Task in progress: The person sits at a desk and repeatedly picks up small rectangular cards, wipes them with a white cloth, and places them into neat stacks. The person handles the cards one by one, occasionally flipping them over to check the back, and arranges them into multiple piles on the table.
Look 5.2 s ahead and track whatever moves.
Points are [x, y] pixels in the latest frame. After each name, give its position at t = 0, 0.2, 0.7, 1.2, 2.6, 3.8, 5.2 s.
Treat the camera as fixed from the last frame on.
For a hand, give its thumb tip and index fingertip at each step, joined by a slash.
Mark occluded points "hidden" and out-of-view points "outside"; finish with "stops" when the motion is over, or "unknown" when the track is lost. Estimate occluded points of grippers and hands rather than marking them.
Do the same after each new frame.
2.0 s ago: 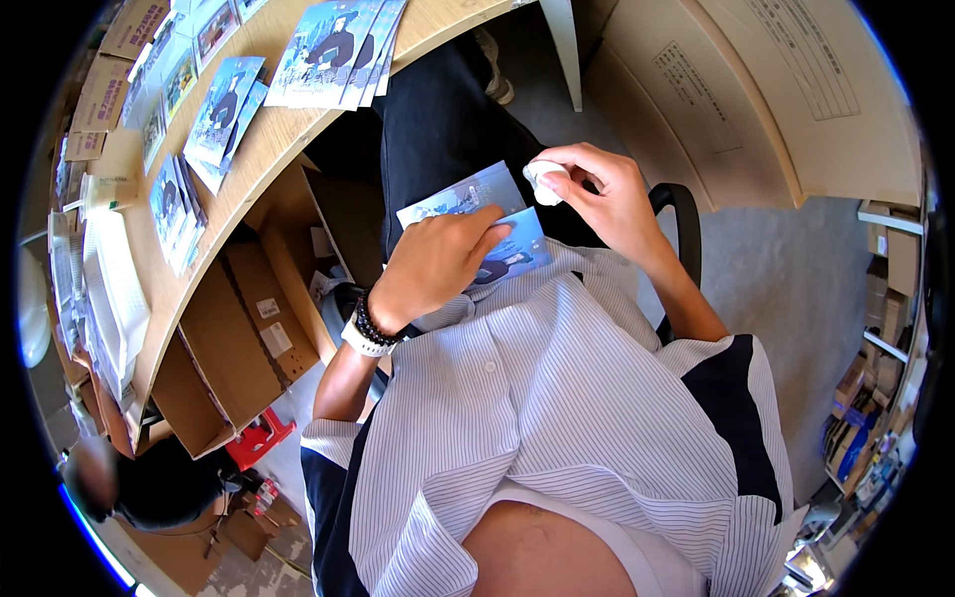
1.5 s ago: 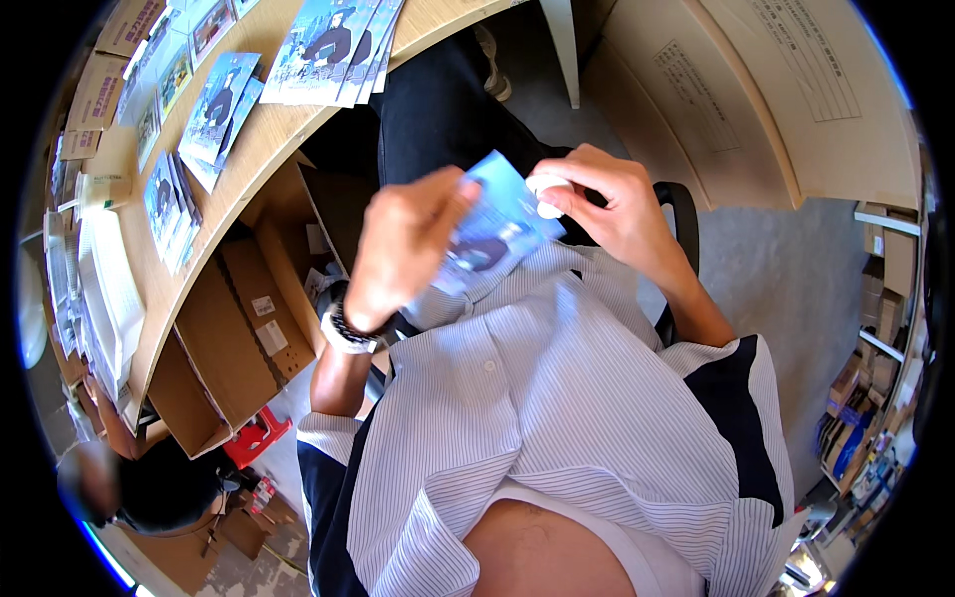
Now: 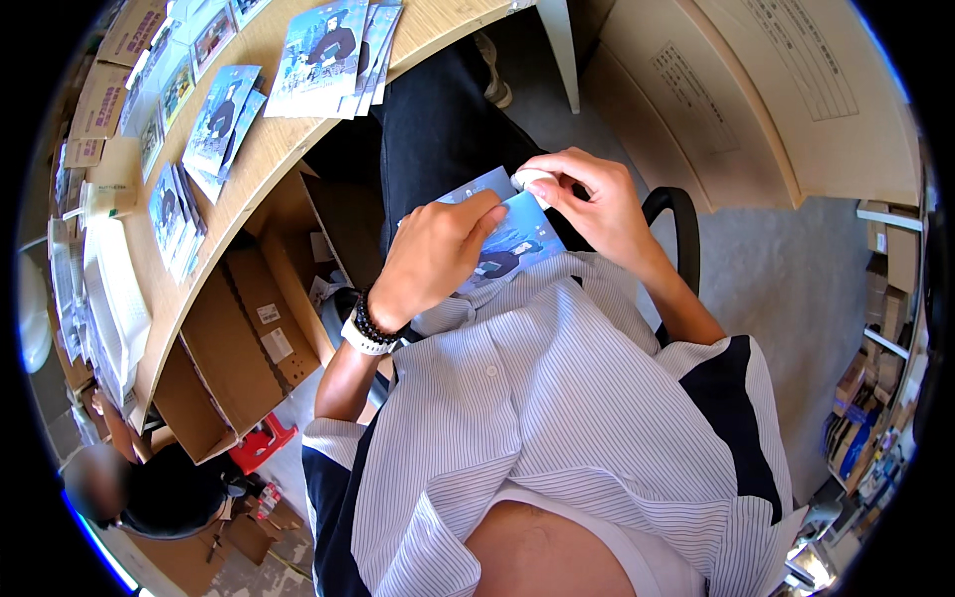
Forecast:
small white wiping pad: [533, 185] [546, 169] [538, 185] [544, 191] [546, 185] [546, 197] [548, 204]
blue illustrated packet: [504, 243] [505, 239] [502, 242] [317, 74] [314, 74] hidden hidden
blue illustrated packet: hidden hidden hidden [467, 233] [495, 252] [280, 56] [310, 68]
blue illustrated packet: hidden hidden hidden hidden [463, 202] [463, 202] [453, 185]
left hand: [501, 216]/[485, 223] [501, 208]/[486, 218] [484, 194]/[479, 203] [272, 24]/[257, 19] [492, 224]/[485, 227] [226, 28]/[233, 36] [410, 160]/[407, 174]
right hand: [532, 187]/[527, 166] [540, 172]/[534, 153] [538, 192]/[531, 168] [543, 189]/[537, 174] [544, 184]/[538, 164] [544, 198]/[538, 182] [548, 209]/[539, 191]

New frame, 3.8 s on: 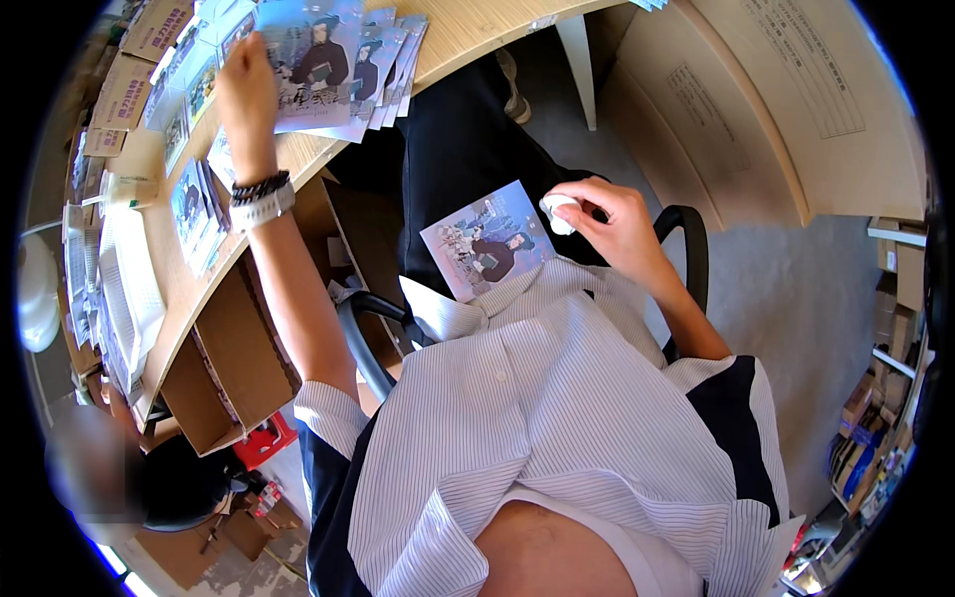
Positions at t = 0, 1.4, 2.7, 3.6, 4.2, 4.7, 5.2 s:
small white wiping pad: [560, 212] [561, 219] outside stops
stack of blue illustrated packets: [366, 78] [366, 78] [375, 68] [336, 35] [356, 30] [340, 28] [340, 28]
blue illustrated packet: [309, 64] [340, 79] hidden hidden hidden hidden hidden
blue illustrated packet: [488, 240] [471, 197] [382, 60] hidden hidden hidden hidden
left hand: [256, 33]/[263, 41] [432, 171]/[428, 185] [375, 69]/[325, 49] [334, 63]/[277, 39] [260, 102]/[225, 74] [289, 154]/[225, 131] [250, 149]/[223, 135]
right hand: [557, 213]/[552, 197] [561, 223]/[553, 206] [476, 42]/[487, 43] [372, 49]/[357, 7] [348, 21]/outside [298, 120]/[283, 77] [318, 157]/[290, 130]

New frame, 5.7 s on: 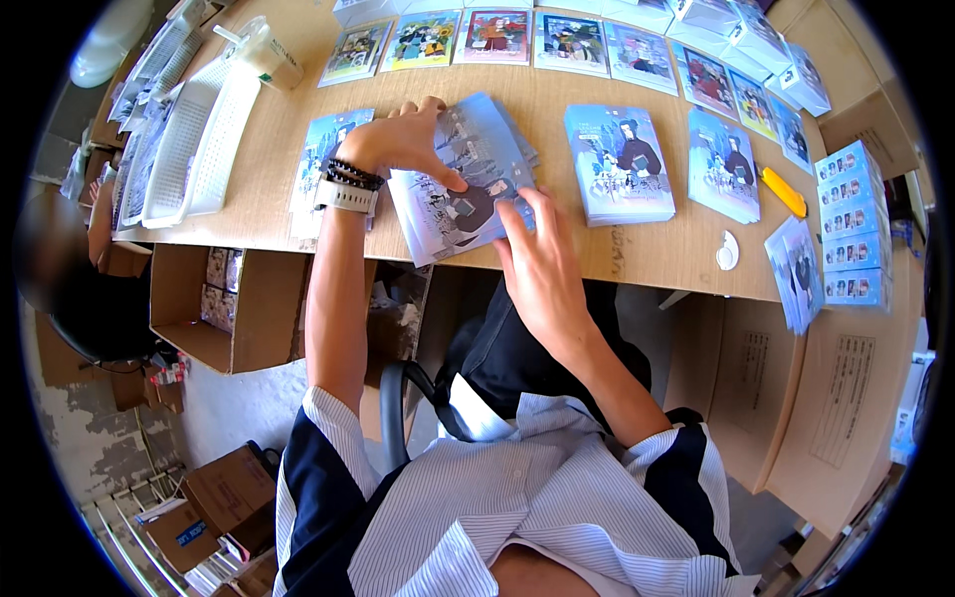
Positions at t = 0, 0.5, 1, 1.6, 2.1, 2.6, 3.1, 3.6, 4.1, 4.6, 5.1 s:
stack of blue illustrated packets: [464, 179] [465, 187] [421, 146] [464, 163] stops
stack of blue illustrated packets: [328, 164] [328, 164] [328, 164] [328, 164] [337, 173] [299, 159] [304, 167] [324, 172] [335, 176] stops
stack of blue illustrated packets: [795, 273] [795, 273] [795, 273] [795, 273] [795, 273] [795, 273] [795, 273] [795, 273] [795, 273] [787, 263] [832, 288]
left hand: [454, 192]/[433, 111] [462, 191]/[435, 120] [429, 187]/[377, 125] [351, 157]/[326, 132] [341, 176]/[319, 176] [310, 179]/[285, 147] [311, 190]/[279, 152] [313, 166]/[282, 151] [554, 211]/[574, 171] [651, 303]/[682, 287] [707, 336]/[742, 315]
right hand: [503, 242]/[506, 208] [508, 240]/[545, 184] [449, 187]/[476, 121] [467, 148]/[499, 109] [339, 197]/[371, 156] [326, 171]/[353, 123] [327, 183]/[344, 132] [384, 239]/[387, 184] [762, 271]/[768, 260] [803, 294]/[782, 291] [835, 319]/[849, 314]

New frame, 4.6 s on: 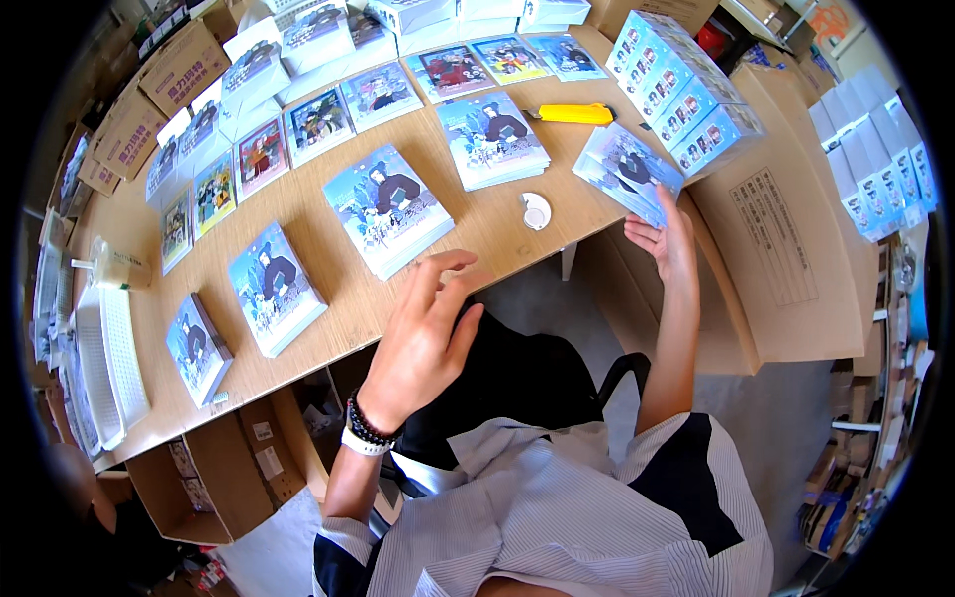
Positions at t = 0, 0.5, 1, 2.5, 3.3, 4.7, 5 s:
yellow utility knife: [575, 113] [575, 113] [575, 113] [563, 113] [713, 68] [721, 89] [721, 89]
stack of blue illustrated packets: [388, 209] [388, 209] [388, 209] [388, 209] [388, 209] [385, 216] [406, 243]
stack of blue illustrated packets: [628, 172] [680, 162] [645, 171] [417, 312] [445, 312] [411, 366] [402, 395]
left hand: [470, 310]/[486, 280] [550, 303]/[570, 262] [618, 198]/[610, 133] [421, 348]/[400, 317] [452, 352]/[429, 319] [426, 413]/[407, 380] [416, 440]/[395, 406]
right hand: [659, 187]/[641, 198] [701, 186]/[715, 170] [632, 198]/[665, 158] [595, 136]/[585, 110] [704, 80]/[713, 64] [362, 196]/[369, 154] [368, 242]/[373, 195]

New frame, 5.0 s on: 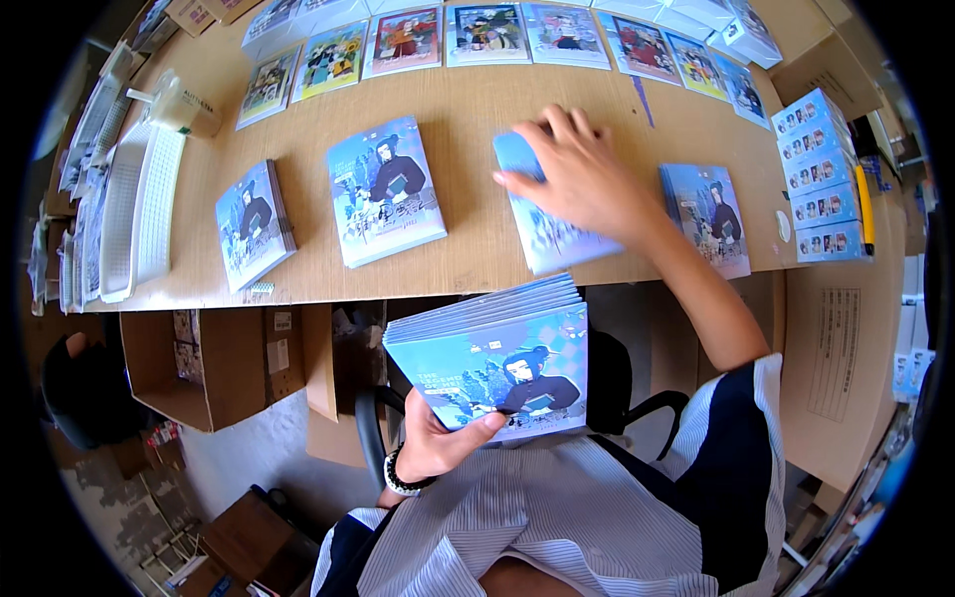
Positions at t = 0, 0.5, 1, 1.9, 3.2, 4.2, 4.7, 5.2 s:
stack of blue illustrated packets: [555, 201] [574, 242] stops
stack of blue illustrated packets: [385, 191] [382, 193] [399, 248] stops
stack of blue illustrated packets: [255, 224] [255, 224] [255, 224] [237, 267] [256, 262] stops
stack of blue illustrated packets: [492, 363] [388, 381] [295, 384] [256, 411] [528, 443] [518, 453] stops
blue illustrated packet: hidden hidden hidden hidden hidden [534, 414] [518, 427] [509, 418]
left hand: [495, 418]/[482, 373] [407, 443]/[386, 379] [320, 438]/[294, 385] [280, 422]/[263, 388] [495, 424]/[516, 384] [505, 410]/[476, 369] [532, 440]/[460, 396] [518, 429]/[467, 399]
right hand: [504, 180]/[524, 132] [381, 178]/[397, 115] [374, 243]/[379, 168] [232, 235]/[242, 189] [546, 408]/[564, 351] [556, 393]/[580, 368] [528, 465]/[553, 423] [571, 433]/[577, 430]

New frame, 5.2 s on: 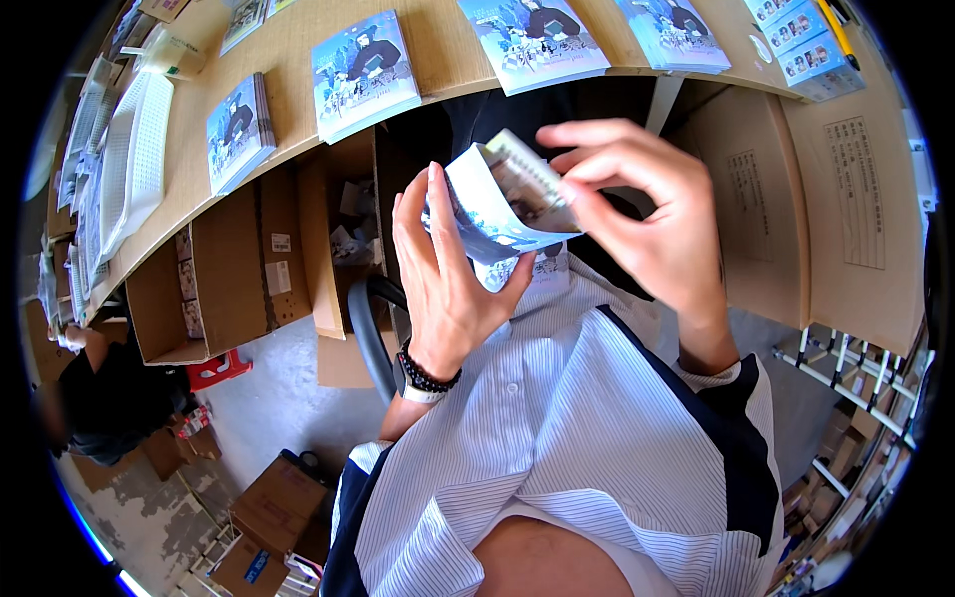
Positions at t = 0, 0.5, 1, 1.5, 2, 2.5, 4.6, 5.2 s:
blue illustrated packet: [497, 213] [503, 208] [440, 210] [367, 219] [178, 30] [243, 59] [215, 58] [215, 58]
pale-bordered picture card: [530, 182] [535, 168] [493, 189] hidden hidden hidden hidden hidden
blue illustrated packet: hidden hidden hidden hidden [485, 248] [497, 237] [473, 187] [465, 200]
blue-bordered picture card: hidden hidden hidden hidden hidden hidden [481, 180] [504, 152]
left hand: [518, 252]/[433, 163] [522, 254]/[437, 163] [508, 248]/[401, 167] [469, 241]/[364, 171] [233, 30]/[176, 57] [266, 57]/[244, 65] [508, 240]/[402, 139] [497, 230]/[399, 142]
right hand: [565, 189]/[571, 181] [577, 163]/[578, 153] [521, 195]/[507, 157] [468, 189]/[465, 172] [505, 101]/[491, 92] [528, 182]/[520, 181] [506, 191]/[502, 149] [558, 143]/[555, 132]

